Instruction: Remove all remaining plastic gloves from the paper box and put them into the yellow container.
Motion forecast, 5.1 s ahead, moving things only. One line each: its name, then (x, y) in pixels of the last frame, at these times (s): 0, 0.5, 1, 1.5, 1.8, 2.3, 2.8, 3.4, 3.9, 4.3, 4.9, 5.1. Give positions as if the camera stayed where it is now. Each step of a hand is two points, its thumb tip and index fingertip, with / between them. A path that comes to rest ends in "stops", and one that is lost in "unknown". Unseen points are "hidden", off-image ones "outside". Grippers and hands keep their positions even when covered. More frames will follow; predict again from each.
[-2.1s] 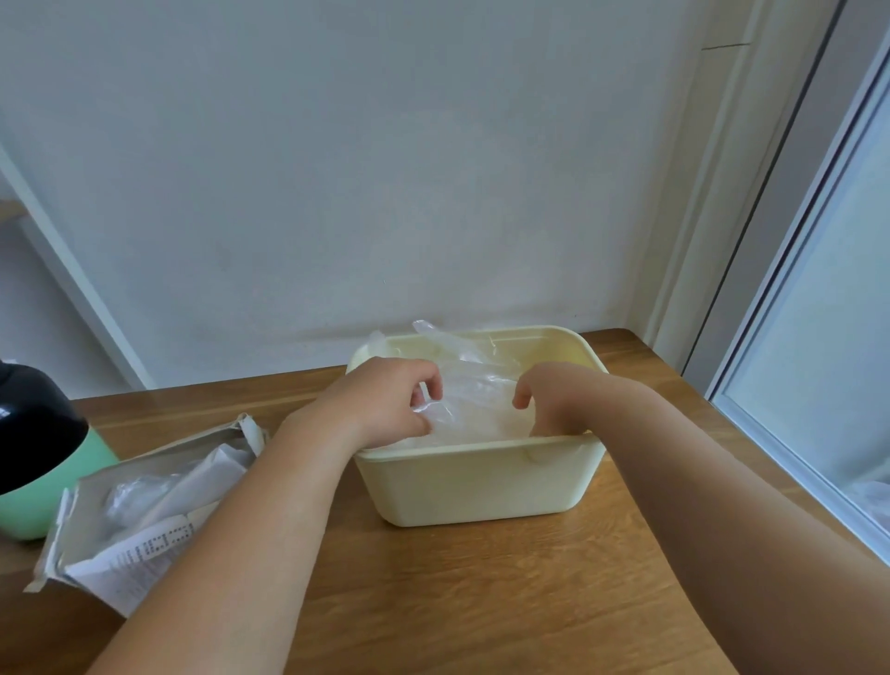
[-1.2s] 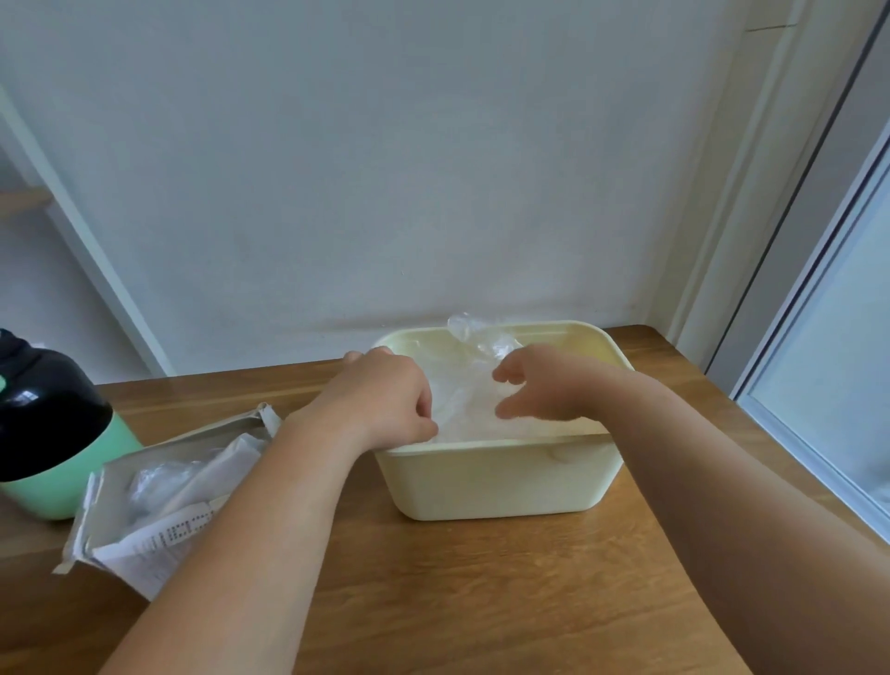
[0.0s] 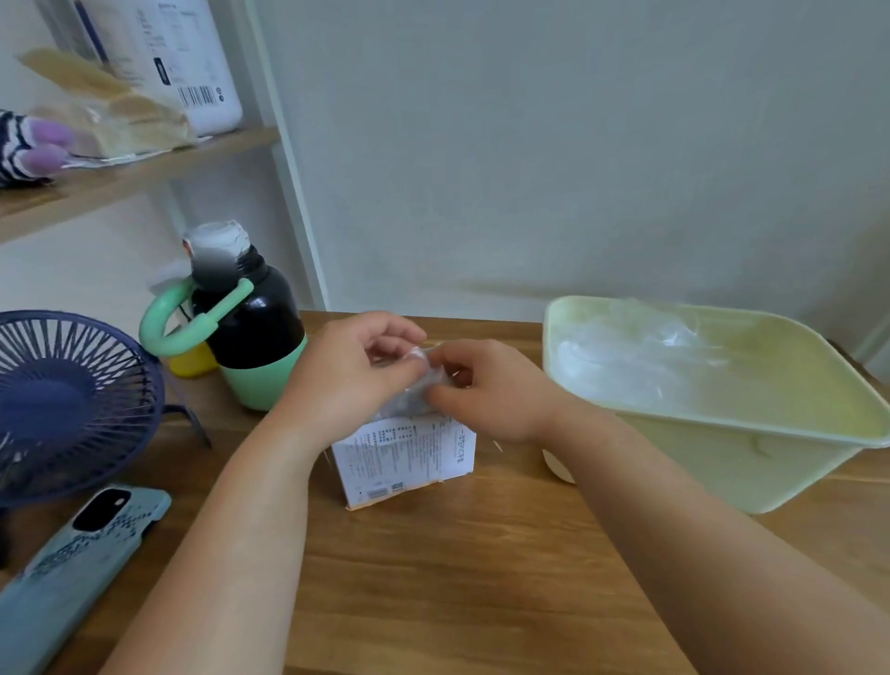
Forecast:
clear plastic glove: (413, 383) (463, 320) (593, 321) (657, 263) (751, 292) (759, 353) (829, 313) (714, 341) (704, 345) (689, 374) (639, 362) (639, 362)
left hand: (427, 360)/(432, 338) (468, 390)/(441, 337) (530, 256)/(543, 271) (583, 258)/(583, 236) (591, 290)/(594, 275) (659, 373)/(676, 375) (681, 283)/(665, 229) (639, 274)/(635, 206) (686, 419)/(670, 369) (631, 428)/(616, 401) (601, 300)/(619, 296) (514, 302)/(535, 298)
right hand: (427, 381)/(409, 370) (469, 278)/(467, 301) (628, 211)/(568, 274) (640, 331)/(649, 244) (749, 242)/(767, 238) (748, 309)/(733, 306) (722, 253)/(730, 244) (735, 306)/(726, 282) (674, 393)/(657, 351) (691, 431)/(691, 413) (711, 320)/(686, 316) (612, 295)/(588, 283)

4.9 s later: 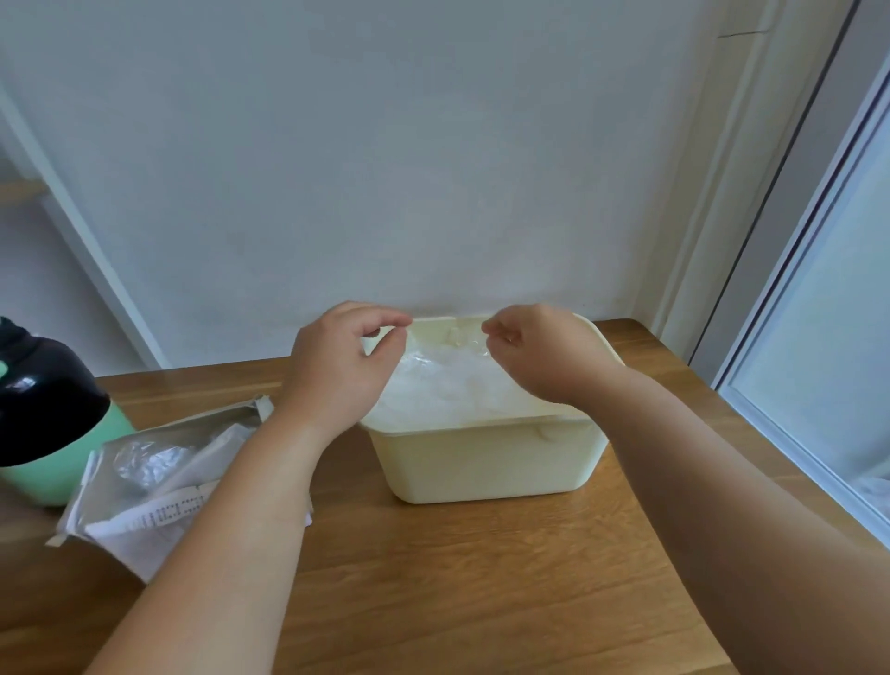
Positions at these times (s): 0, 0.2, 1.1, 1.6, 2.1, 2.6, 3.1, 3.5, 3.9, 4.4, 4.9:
clear plastic glove: hidden hidden (206, 429) (245, 370) (318, 366) (370, 362) (441, 334) (464, 379) (472, 375) (477, 389) (470, 380)
left hand: (394, 326)/(412, 319) (302, 342)/(325, 335) (217, 404)/(200, 367) (247, 422)/(234, 446) (293, 316)/(311, 309) (286, 279)/(318, 274) (342, 297)/(369, 287) (408, 265)/(331, 197) (489, 418)/(483, 368) (457, 416)/(441, 387) (453, 412)/(445, 425)
right hand: (495, 329)/(483, 327) (392, 322)/(375, 312) (215, 416)/(228, 440) (291, 298)/(281, 318) (376, 266)/(373, 282) (403, 323)/(417, 256) (494, 308)/(538, 260) (550, 324)/(555, 283) (487, 359)/(478, 315) (527, 432)/(525, 416) (495, 369)/(479, 353)

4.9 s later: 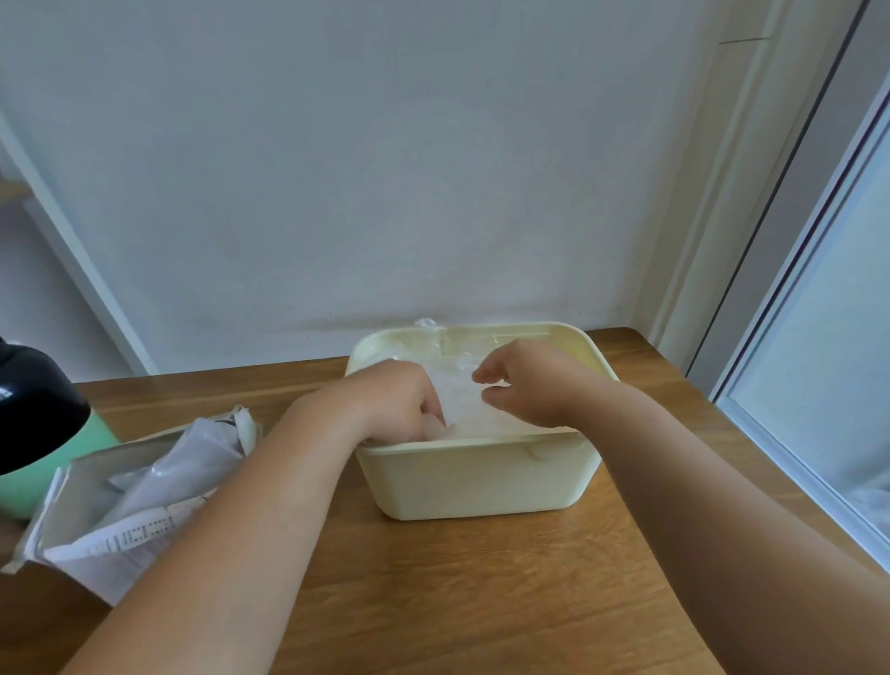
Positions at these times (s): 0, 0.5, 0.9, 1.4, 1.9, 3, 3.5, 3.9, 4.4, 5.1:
clear plastic glove: (459, 394) (449, 397) (428, 392) (428, 392) (428, 392) hidden hidden hidden hidden hidden
clear plastic glove: hidden hidden hidden hidden (158, 471) (285, 332) (347, 334) (279, 306) (395, 340) (481, 380)
left hand: (440, 427)/(433, 440) (402, 371)/(364, 402) (380, 355)/(384, 379) (166, 450)/(180, 459) (160, 420)/(158, 398) (241, 422)/(255, 416) (296, 304)/(287, 293) (250, 289)/(246, 284) (351, 317)/(353, 317) (464, 433)/(458, 392)
right hand: (485, 383)/(469, 366) (497, 424)/(489, 397) (485, 349)/(460, 336) (225, 404)/(204, 383) (168, 429)/(194, 459) (328, 265)/(330, 302) (394, 284)/(414, 280) (355, 341)/(385, 359) (442, 315)/(463, 274) (542, 397)/(510, 351)

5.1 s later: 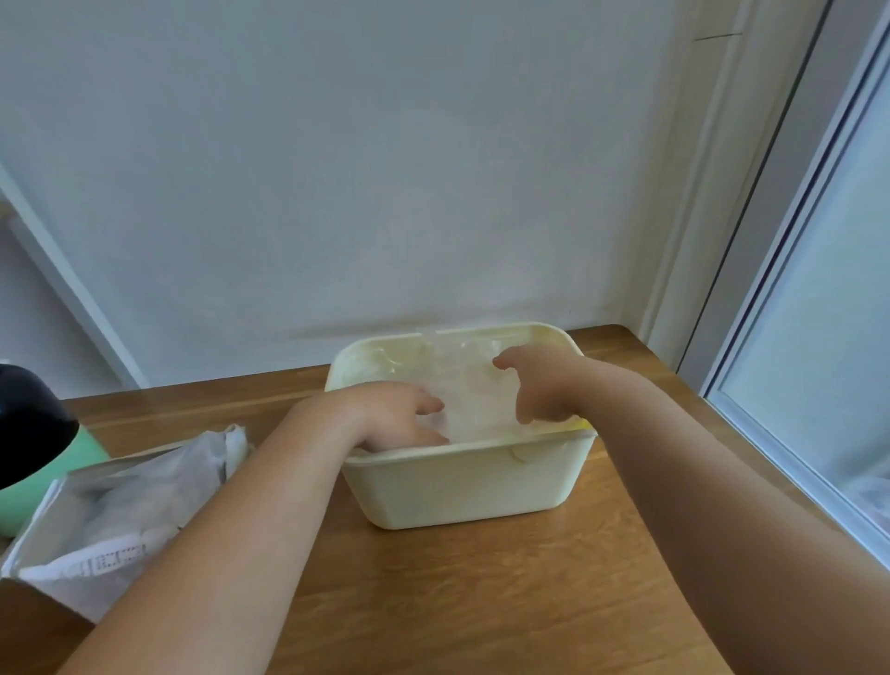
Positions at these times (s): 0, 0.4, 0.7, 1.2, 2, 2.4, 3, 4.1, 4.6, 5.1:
clear plastic glove: (466, 383) (458, 399) (455, 403) (415, 398) (415, 398) (415, 398) (415, 398) hidden hidden hidden
clear plastic glove: hidden hidden hidden hidden (210, 477) (200, 472) (204, 436) (378, 327) (408, 305) (401, 350)
left hand: (450, 436)/(445, 396) (440, 435)/(454, 397) (419, 437)/(427, 399) (331, 364)/(350, 368) (163, 484)/(180, 475) (172, 449)/(171, 458) (210, 467)/(214, 426) (361, 330)/(366, 339) (371, 336)/(370, 338) (331, 340)/(310, 335)
right hand: (526, 397)/(495, 353) (474, 448)/(466, 388) (477, 446)/(477, 381) (479, 371)/(467, 365) (215, 457)/(188, 448) (176, 477)/(174, 448) (196, 391)/(204, 442) (380, 261)/(357, 324) (465, 315)/(490, 288) (463, 355)/(489, 318)

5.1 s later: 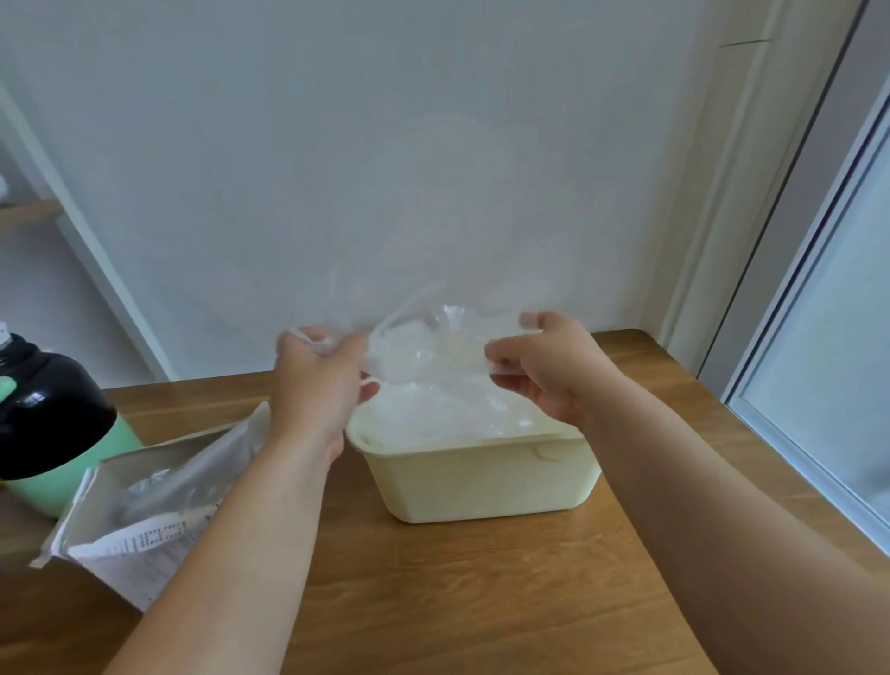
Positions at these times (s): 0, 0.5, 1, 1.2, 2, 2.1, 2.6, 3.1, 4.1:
clear plastic glove: (424, 348) (483, 379) (479, 394) (477, 395) (479, 380) stops
clear plastic glove: hidden hidden hidden hidden (240, 448) (227, 459) (194, 459) (207, 445) (173, 428)
left hand: (359, 337)/(338, 332) (465, 410)/(476, 403) (462, 437)/(463, 395) (469, 433)/(439, 418) (202, 428)/(227, 432) (205, 466)/(199, 505) (185, 427)/(192, 413) (210, 445)/(193, 397) (126, 384)/(137, 400)
right hand: (487, 353)/(512, 319) (552, 373)/(521, 329) (508, 446)/(497, 409) (503, 439)/(504, 398) (278, 393)/(267, 383) (239, 415)/(226, 391) (175, 419)/(197, 412) (229, 430)/(224, 393) (219, 374)/(230, 408)

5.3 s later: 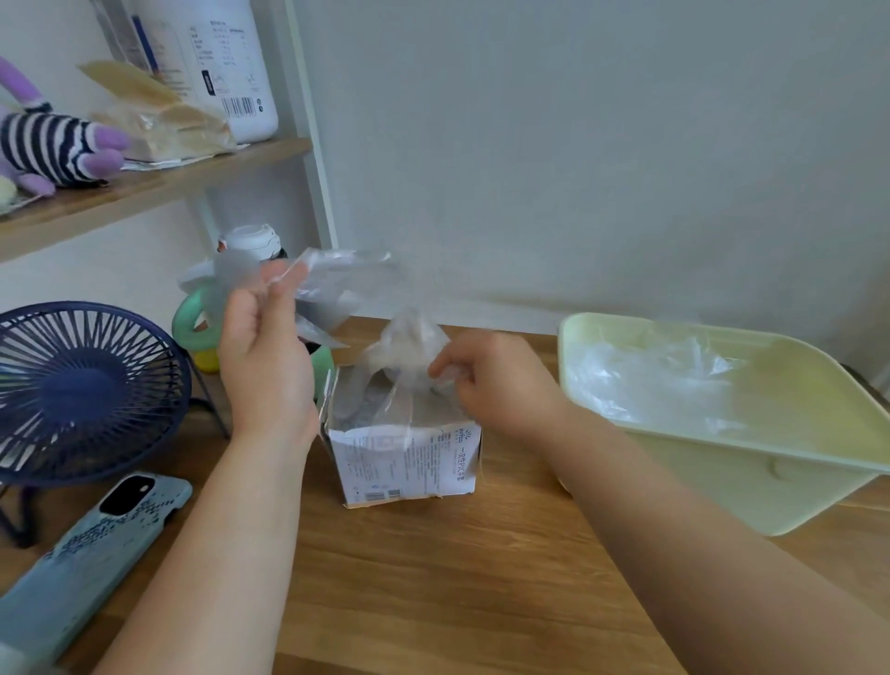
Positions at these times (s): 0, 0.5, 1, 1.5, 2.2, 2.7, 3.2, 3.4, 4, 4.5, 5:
clear plastic glove: (327, 283) (388, 317) (560, 259) (685, 375) (685, 387) (685, 374) (685, 374) (685, 374) hidden hidden hidden
clear plastic glove: (406, 355) (435, 395) (435, 395) (435, 395) (435, 395) (435, 395) (441, 336) (485, 291) (568, 348) (546, 378) (600, 356)
left hand: (299, 269)/(299, 261) (347, 283)/(378, 278) (447, 212)/(482, 211) (684, 403)/(682, 376) (693, 406)/(685, 385) (471, 347)/(474, 331) (425, 303)/(436, 306) (438, 272)/(455, 281) (487, 279)/(510, 271) (519, 305)/(513, 270) (572, 287)/(603, 250)
right hand: (459, 363)/(422, 367) (420, 329)/(441, 347) (628, 248)/(630, 261) (760, 387)/(788, 351) (700, 411)/(696, 371) (530, 320)/(511, 310) (457, 370)/(485, 284) (465, 344)/(517, 286) (593, 309)/(611, 266) (578, 272)/(609, 296) (623, 293)/(689, 187)

